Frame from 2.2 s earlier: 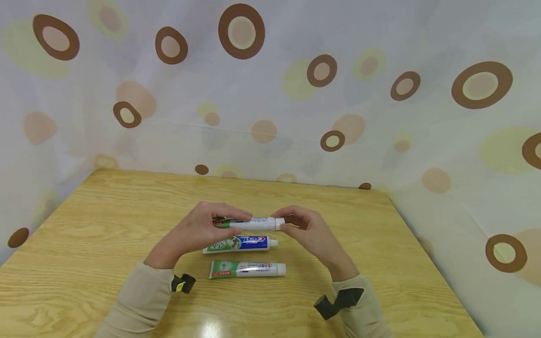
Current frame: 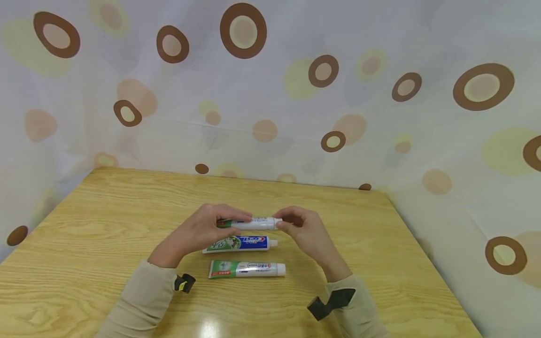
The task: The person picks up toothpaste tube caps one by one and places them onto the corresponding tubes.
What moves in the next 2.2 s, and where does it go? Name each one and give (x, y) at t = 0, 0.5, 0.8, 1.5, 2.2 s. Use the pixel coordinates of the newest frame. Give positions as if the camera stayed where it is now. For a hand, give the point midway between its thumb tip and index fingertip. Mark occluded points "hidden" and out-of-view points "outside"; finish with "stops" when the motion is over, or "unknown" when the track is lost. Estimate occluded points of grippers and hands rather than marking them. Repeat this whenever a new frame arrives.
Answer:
white and green toothpaste tube: (248, 223) (250, 224) (251, 218) (253, 209) (253, 211)
white toothpaste cap: (278, 223) (281, 223) (282, 217) (278, 209) (276, 211)
left hand: (254, 224) (249, 224) (249, 216) (251, 209) (252, 209)
right hand: (281, 218) (284, 217) (285, 213) (281, 205) (279, 207)

